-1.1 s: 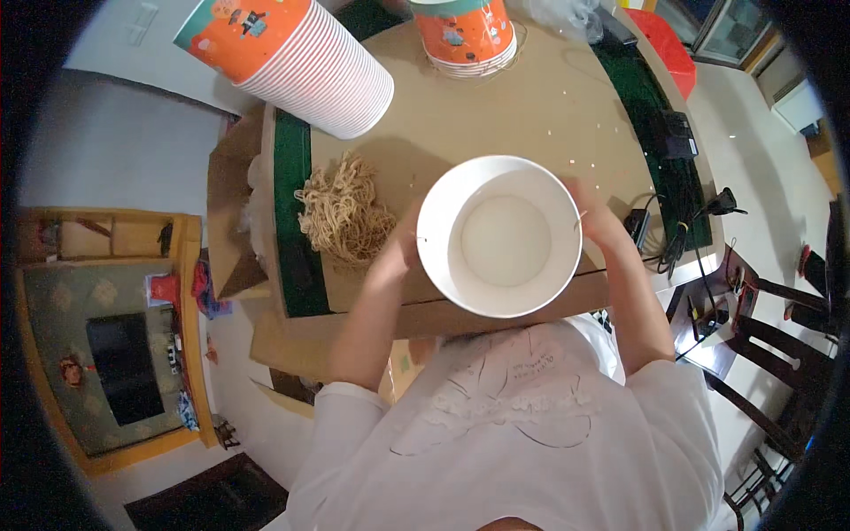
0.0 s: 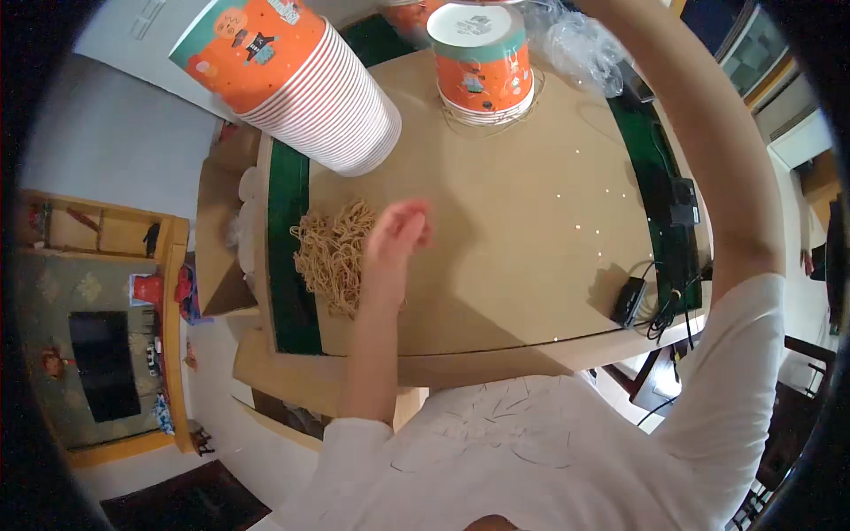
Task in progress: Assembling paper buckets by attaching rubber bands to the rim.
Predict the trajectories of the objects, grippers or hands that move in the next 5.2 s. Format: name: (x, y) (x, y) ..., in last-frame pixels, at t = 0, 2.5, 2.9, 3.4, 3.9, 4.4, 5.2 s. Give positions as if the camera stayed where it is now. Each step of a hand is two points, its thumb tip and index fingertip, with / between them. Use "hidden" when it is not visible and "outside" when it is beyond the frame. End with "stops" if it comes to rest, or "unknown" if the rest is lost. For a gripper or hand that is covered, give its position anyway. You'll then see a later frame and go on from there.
orange paper bucket with white interior: (250, 53) (404, 148) (483, 208) stops
tan rubber band string: hidden hidden hidden hidden (268, 215) (247, 317) (508, 334)
left hand: (415, 217)/(422, 203) (185, 214)/(170, 181) (322, 301)/(323, 293) (345, 219)/(340, 216) (193, 168)/(201, 163) (80, 376)/(70, 356) (484, 309)/(479, 299)

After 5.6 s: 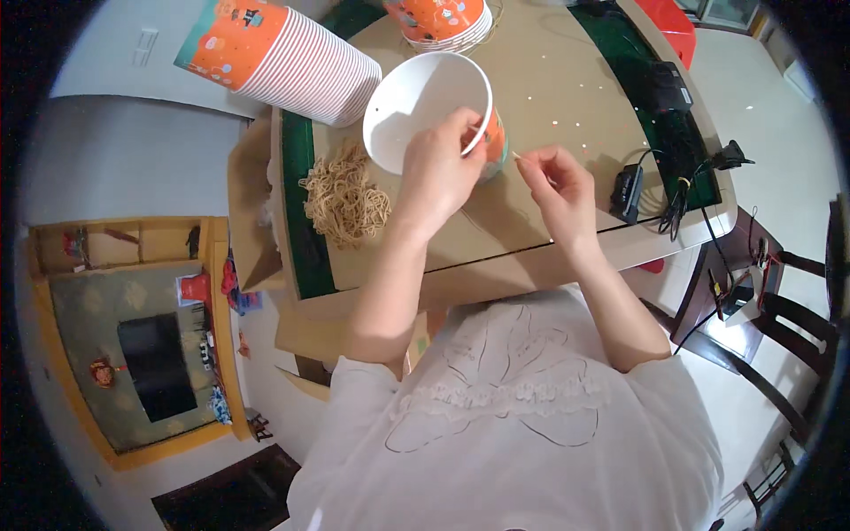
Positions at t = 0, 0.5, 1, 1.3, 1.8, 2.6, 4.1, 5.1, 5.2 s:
tan rubber band string: (521, 162) (481, 155) (491, 222) (491, 206) (498, 223) (518, 226) (427, 196) (442, 214) (442, 214)
left hand: (484, 146)/(477, 130) (467, 169)/(474, 149) (483, 184)/(465, 201) (485, 199)/(473, 209) (483, 199)/(481, 214) (461, 153)/(471, 142) (457, 141)/(466, 137) (447, 171)/(452, 164) (445, 171)/(452, 165)
right hand: (521, 163)/(521, 165) (489, 164)/(492, 166) (496, 202)/(498, 202) (493, 209)/(493, 207) (500, 208)/(501, 206) (492, 163)/(490, 165) (416, 219)/(421, 216) (470, 134)/(472, 134) (471, 133)/(472, 135)

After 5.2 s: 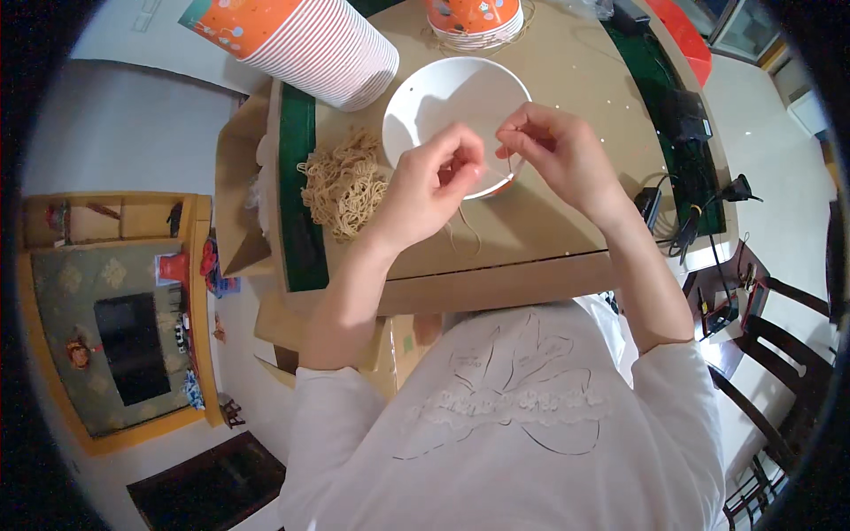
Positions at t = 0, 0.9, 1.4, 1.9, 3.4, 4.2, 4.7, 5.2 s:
orange paper bucket with white interior: (457, 126) (452, 135) (452, 139) (458, 138) stops
tan rubber band string: (467, 219) (507, 148) (517, 156) (490, 166) (507, 174) (505, 171) (490, 172) (506, 168)
left hand: (474, 173)/(483, 168) (480, 185)/(503, 184) (500, 179)/(509, 177) (504, 179)/(500, 174) (499, 167)/(503, 172) (496, 175)/(494, 165) (499, 182)/(496, 170) (498, 174)/(500, 170)
right hand: (508, 138)/(507, 139) (510, 148)/(506, 152) (517, 150)/(512, 147) (515, 162)/(513, 156) (517, 181)/(518, 173) (517, 177)/(522, 172) (518, 176)/(522, 171) (518, 185)/(522, 175)

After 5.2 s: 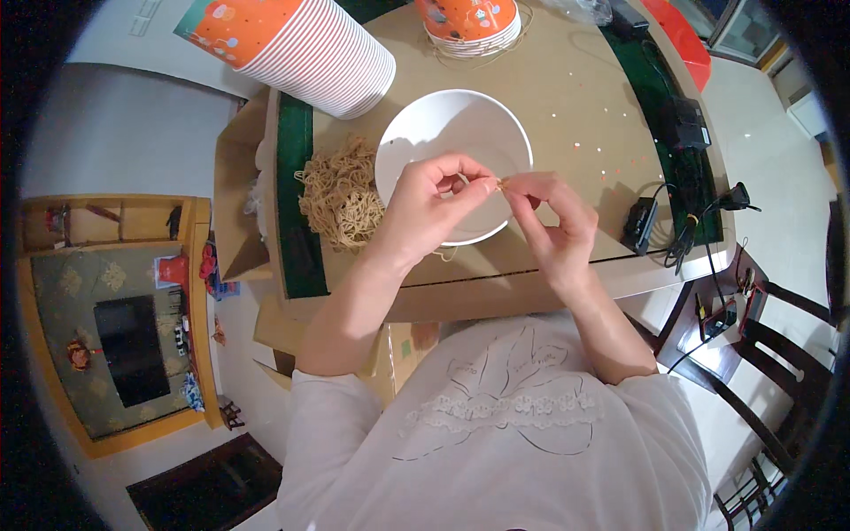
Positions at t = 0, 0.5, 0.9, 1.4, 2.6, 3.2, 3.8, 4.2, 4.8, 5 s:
tan rubber band string: (499, 183) (480, 189) (503, 187) (504, 185) (495, 186) (493, 183) (494, 184) (492, 182) stops
left hand: (491, 190)/(494, 185) (490, 194)/(488, 185) (493, 201)/(492, 189) (490, 189)/(492, 180) (484, 188)/(484, 180) (484, 189)/(484, 176) (483, 195)/(484, 182) (478, 192)/(482, 183) (475, 182)/(468, 177) (472, 184)/(465, 180)

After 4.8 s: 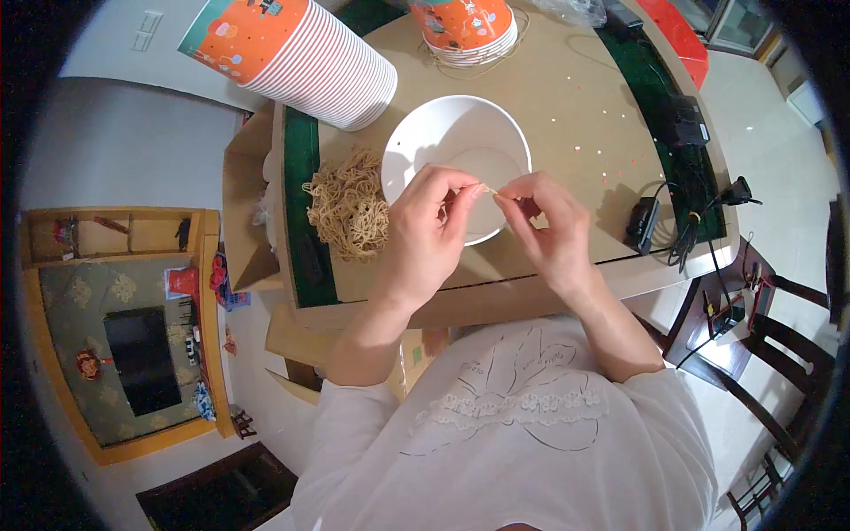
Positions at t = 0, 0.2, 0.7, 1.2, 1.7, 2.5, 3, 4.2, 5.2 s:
orange paper bucket with white interior: (456, 165) (453, 165) (452, 166) (454, 156) (453, 158) (444, 166) (432, 171) (488, 150) (488, 150)
tan rubber band string: (489, 190) (487, 190) (489, 198) (493, 195) (489, 196) (472, 179) (486, 200) (453, 214) (450, 215)
left hand: (476, 190)/(470, 185) (474, 191)/(468, 188) (474, 206)/(474, 201) (467, 202)/(473, 199) (460, 196)/(469, 192) (464, 183)/(454, 174) (478, 210)/(478, 197) (452, 272)/(468, 267) (511, 271)/(515, 255)
right hand: (503, 202)/(509, 197) (501, 201)/(507, 191) (506, 205)/(510, 196) (525, 210)/(529, 195) (513, 210)/(518, 194) (516, 218)/(513, 194) (499, 218)/(503, 198) (529, 257)/(517, 248) (515, 278)/(525, 243)

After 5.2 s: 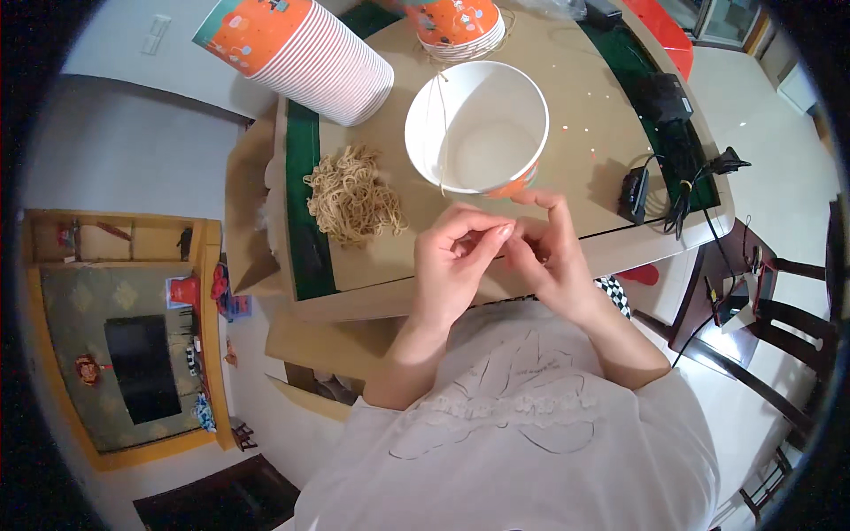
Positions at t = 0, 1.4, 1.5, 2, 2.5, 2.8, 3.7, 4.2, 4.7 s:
orange paper bucket with white interior: (477, 130) (460, 133) (459, 133) (455, 135) (457, 161) (458, 160) (460, 155) (456, 163) (453, 164)
tan rubber band string: (442, 179) (428, 138) (427, 138) (499, 169) (478, 208) (491, 193) (499, 176) (500, 188) (499, 185)
left hand: (504, 231)/(507, 216) (493, 177)/(503, 167) (493, 177)/(503, 166) (495, 164)/(493, 161) (482, 154)/(490, 158) (491, 157)/(490, 164) (498, 189)/(495, 188) (489, 179)/(497, 189) (492, 173)/(496, 188)
right hand: (509, 242)/(516, 205) (510, 191)/(515, 192) (510, 189)/(515, 190) (514, 199)/(515, 187) (516, 154)/(515, 145) (510, 169)/(512, 158) (510, 178)/(506, 168) (517, 198)/(513, 185) (513, 199)/(509, 179)

